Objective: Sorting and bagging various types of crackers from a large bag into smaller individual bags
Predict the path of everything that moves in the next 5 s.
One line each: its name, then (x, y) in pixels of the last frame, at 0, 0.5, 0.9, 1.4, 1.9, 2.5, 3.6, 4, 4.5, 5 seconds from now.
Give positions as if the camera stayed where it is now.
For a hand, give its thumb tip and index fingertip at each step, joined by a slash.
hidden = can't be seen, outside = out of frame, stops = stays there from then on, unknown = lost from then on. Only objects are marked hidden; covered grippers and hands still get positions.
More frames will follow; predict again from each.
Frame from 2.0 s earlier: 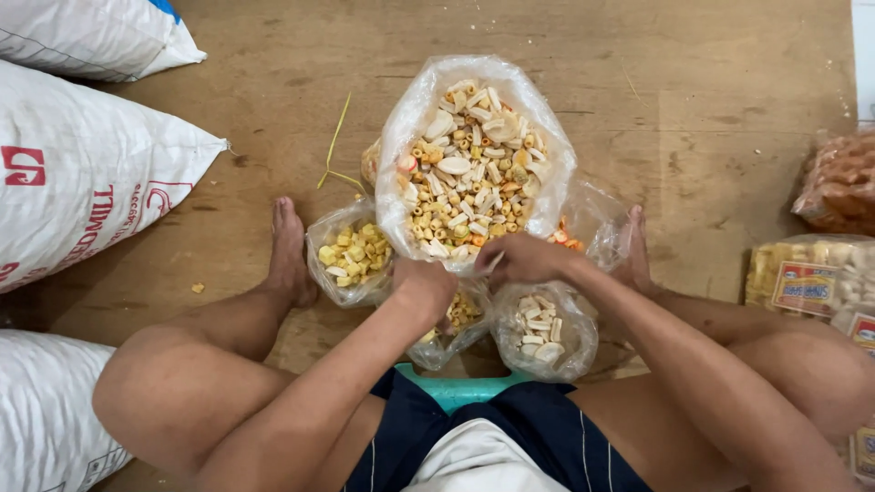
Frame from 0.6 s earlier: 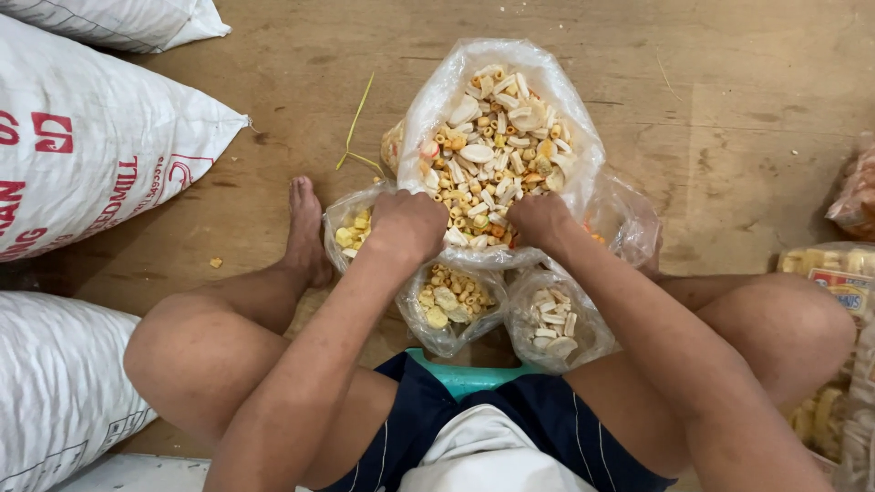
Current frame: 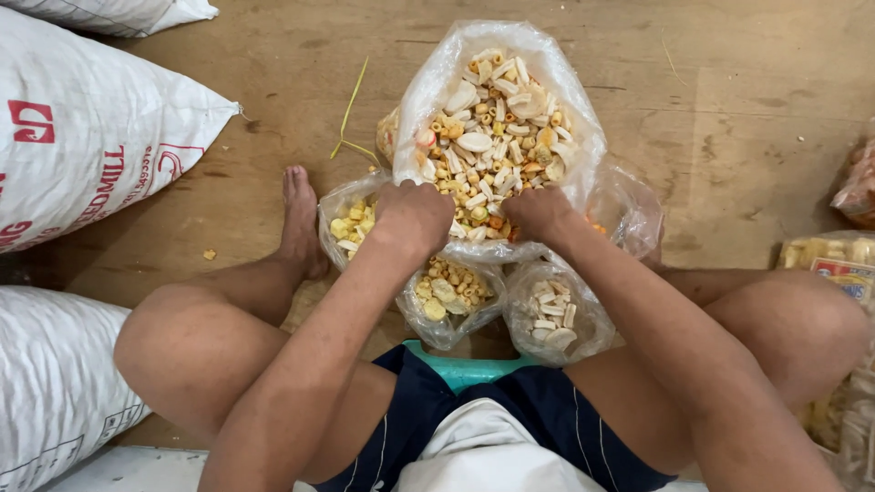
round orange cracker: hidden hidden hidden hidden hidden hidden (512, 222) (534, 236) (583, 240) hidden
left hand: (439, 237)/(436, 221) (445, 239)/(436, 226) (445, 239)/(435, 226) (446, 240)/(435, 227) (444, 238)/(436, 226) (493, 231)/(479, 215) (502, 221)/(489, 217) (504, 234)/(504, 231) (459, 296)/(457, 277) (458, 255)/(457, 246)
right hand: (515, 242)/(515, 224) (519, 239)/(517, 228) (520, 245)/(522, 234) (514, 247)/(512, 235) (519, 234)/(516, 230) (514, 222)/(507, 209) (509, 228)/(500, 211) (541, 238)/(531, 230) (586, 224)/(573, 225) (505, 224)/(482, 216)

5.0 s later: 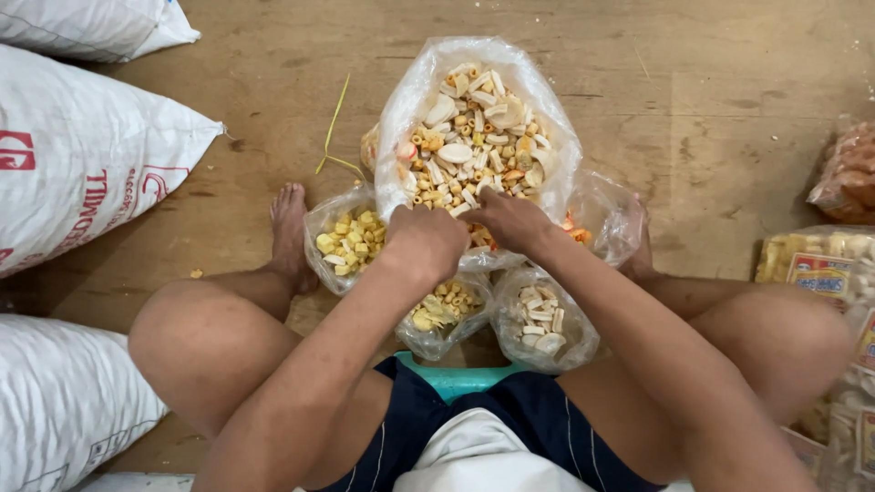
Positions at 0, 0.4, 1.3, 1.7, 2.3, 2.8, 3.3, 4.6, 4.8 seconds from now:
left hand: (443, 261)/(441, 252) (435, 241)/(447, 213) (426, 242)/(428, 240) (437, 248)/(439, 245) (404, 252)/(404, 251) (407, 252)/(405, 249) (486, 206)/(472, 190) (578, 182)/(579, 164) (582, 167)/(570, 145)
right hand: (489, 228)/(467, 222) (461, 219)/(455, 217) (595, 217)/(599, 212) (507, 239)/(488, 234) (489, 255)/(468, 240) (491, 244)/(477, 230) (489, 222)/(482, 183) (619, 154)/(625, 142) (617, 162)/(615, 154)

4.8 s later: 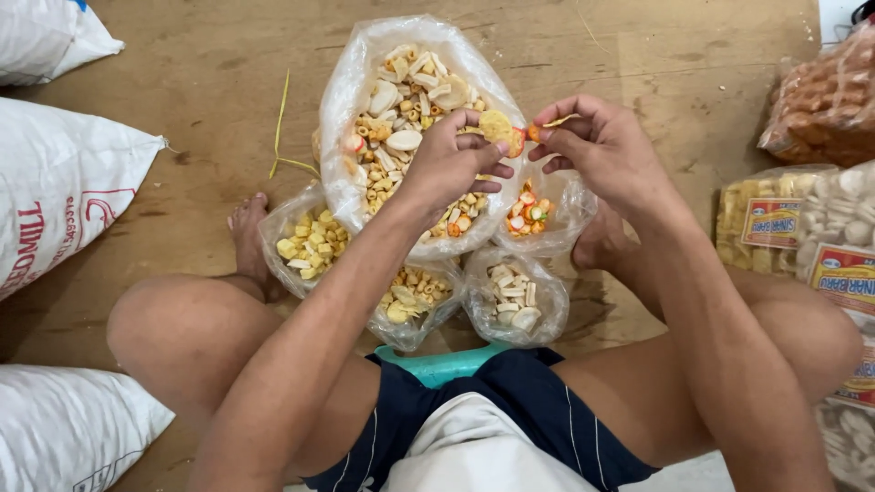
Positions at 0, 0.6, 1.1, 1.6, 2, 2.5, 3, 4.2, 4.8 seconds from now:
round yellow cracker: (495, 126) (473, 126) (458, 141) (403, 149) (407, 143) (423, 129) (421, 196) hidden hidden
thin yellow cracker: (558, 122) (584, 103) (554, 103) (509, 117) (474, 127) (433, 139) (424, 199) hidden hidden
orange and white cracker: (514, 141) (499, 127) (482, 127) (544, 192) hidden hidden hidden hidden hidden
small orange cracker: (533, 133) (521, 119) (492, 123) (545, 191) hidden hidden hidden hidden hidden
left hand: (506, 146)/(496, 123) (490, 137)/(476, 116) (475, 150)/(464, 149) (418, 157)/(413, 157) (417, 161)/(406, 154) (427, 155)/(419, 141) (388, 178)/(388, 144) (400, 184)/(402, 167) (399, 191)/(400, 169)
right hand: (540, 136)/(537, 129) (525, 132)/(555, 116) (499, 129)/(532, 111) (552, 195)/(558, 175) (509, 149)/(487, 142) (439, 143)/(444, 112) (434, 212)/(424, 199) (434, 220)/(405, 200) (446, 224)/(441, 219)

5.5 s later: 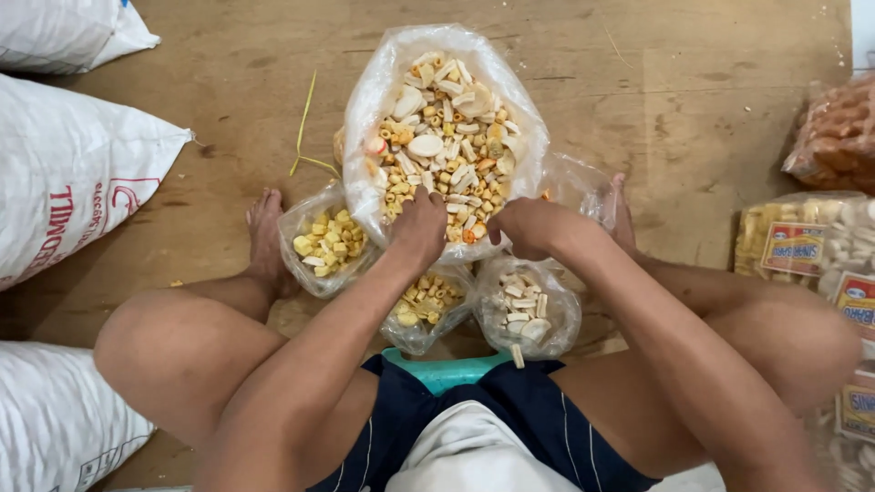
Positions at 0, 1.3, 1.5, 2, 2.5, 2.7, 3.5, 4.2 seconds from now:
left hand: (434, 234)/(431, 211) (435, 221)/(433, 220) (425, 220)/(425, 218) (418, 216)/(422, 217) (408, 245)/(412, 237) (391, 284)/(390, 268) (416, 299)/(416, 283) (378, 197)/(382, 194)
right hand: (519, 253)/(497, 247) (620, 177)/(582, 180) (542, 289)/(528, 277) (502, 217)/(488, 204) (476, 202)/(464, 193) (484, 209)/(466, 196) (490, 216)/(471, 203) (478, 214)/(471, 209)

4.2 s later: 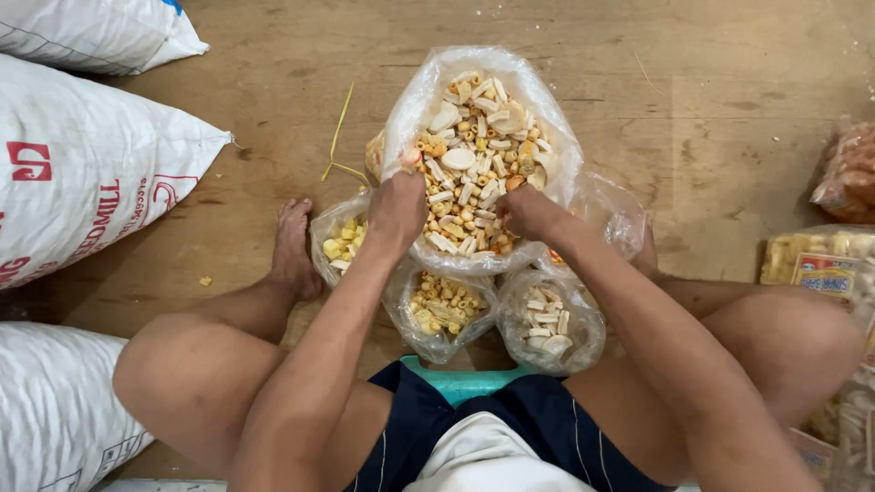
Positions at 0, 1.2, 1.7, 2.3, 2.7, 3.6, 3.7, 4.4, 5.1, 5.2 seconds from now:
left hand: (415, 208)/(418, 205) (437, 200)/(434, 199) (439, 218)/(441, 214) (446, 249)/(457, 242) (436, 324)/(453, 317) (442, 241)/(449, 240) (444, 240)/(451, 239) (443, 248)/(450, 234) (439, 250)/(437, 241) (440, 249)/(436, 240)
right hand: (507, 229)/(500, 224) (502, 242)/(496, 236) (501, 242)/(499, 230) (485, 302)/(482, 295) (475, 343)/(468, 328) (503, 225)/(489, 222) (501, 225)/(490, 223) (496, 216)/(488, 199) (495, 220)/(487, 205) (492, 220)/(485, 208)

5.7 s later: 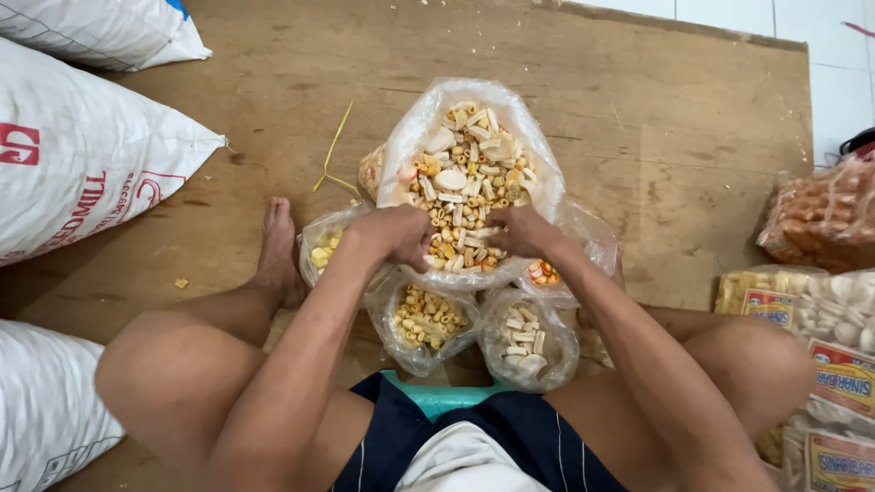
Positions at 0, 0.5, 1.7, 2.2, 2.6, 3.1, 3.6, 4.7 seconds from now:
left hand: (420, 275)/(417, 264) (444, 345)/(445, 318) (462, 250)/(467, 248) (464, 257)/(460, 236) (521, 269)/(517, 240) (507, 282)/(516, 259) (425, 281)/(430, 252) (443, 217)/(453, 208)
right hand: (484, 247)/(484, 232) (485, 330)/(481, 317) (553, 342)/(528, 320) (551, 339)/(535, 316) (524, 268)/(532, 260) (506, 288)/(517, 287) (512, 301)/(515, 297) (473, 255)/(475, 238)

